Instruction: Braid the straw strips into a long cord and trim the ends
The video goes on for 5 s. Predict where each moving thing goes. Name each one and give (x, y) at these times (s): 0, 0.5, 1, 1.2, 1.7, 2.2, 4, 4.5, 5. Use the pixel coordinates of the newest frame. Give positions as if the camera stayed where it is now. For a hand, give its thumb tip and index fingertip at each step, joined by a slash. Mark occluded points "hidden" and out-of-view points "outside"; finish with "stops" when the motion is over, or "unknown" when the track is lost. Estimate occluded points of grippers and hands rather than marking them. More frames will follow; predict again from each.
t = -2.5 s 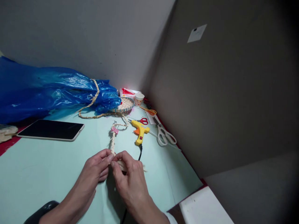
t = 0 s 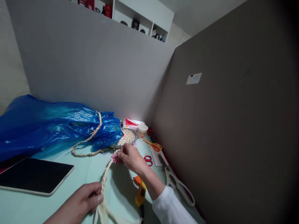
braided straw cord: (105, 175) (99, 172) (99, 176) (100, 175) (106, 165) (111, 161) (101, 187) (105, 170) (104, 170)
pink binder clip: (115, 158) (118, 157) (116, 158) (116, 158) (117, 159) (116, 161) (104, 182) (108, 166) (108, 169)
left hand: (109, 198)/(96, 205) (98, 186)/(87, 193) (96, 190)/(86, 196) (95, 189)/(84, 196) (105, 174)/(99, 181) (108, 170)/(104, 176) (102, 197)/(90, 208) (103, 181)/(97, 187) (104, 184)/(97, 189)
right hand: (119, 154)/(120, 155) (123, 157)/(125, 156) (116, 155)/(122, 152) (116, 154)/(123, 150) (115, 154)/(125, 150) (115, 154)/(124, 151) (107, 175)/(105, 182) (112, 168)/(109, 164) (114, 174)/(110, 166)

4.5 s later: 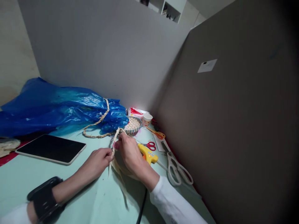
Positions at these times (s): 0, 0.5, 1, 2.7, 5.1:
left hand: (112, 158)/(107, 162) (114, 160)/(108, 163) (118, 157)/(107, 162) unknown
right hand: (120, 148)/(117, 145) (122, 153)/(118, 147) (120, 163)/(117, 165) (112, 161)/(113, 157) (116, 162)/(110, 164)

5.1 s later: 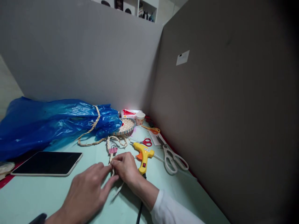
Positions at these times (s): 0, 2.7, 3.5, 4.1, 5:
left hand: (110, 171)/(111, 172) (112, 164)/(111, 167) (107, 162)/(106, 168) (102, 182)/(114, 170) (117, 166)/(112, 171)

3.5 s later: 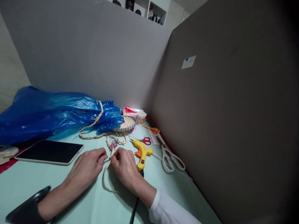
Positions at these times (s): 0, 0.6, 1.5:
left hand: (107, 156)/(105, 162) (100, 174)/(112, 165) (116, 160)/(111, 165)

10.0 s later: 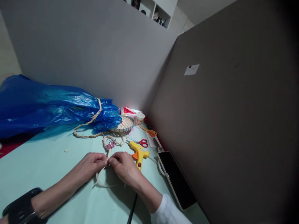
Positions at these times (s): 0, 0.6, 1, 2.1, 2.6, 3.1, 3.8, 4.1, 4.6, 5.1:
left hand: (110, 161)/(103, 168) (108, 159)/(100, 170) (107, 170)/(110, 174) (110, 163)/(103, 169) (107, 163)/(99, 169) (108, 164)/(103, 168) (107, 165)/(100, 173) (108, 166)/(101, 175) (105, 165)/(108, 169) (106, 165)/(106, 174)
right hand: (109, 161)/(106, 166) (112, 162)/(106, 166) (111, 163)/(114, 170) (113, 166)/(109, 170) (107, 182)/(101, 176) (109, 163)/(108, 158) (111, 163)/(107, 168) (108, 162)/(110, 168) (103, 162)/(108, 168) unknown

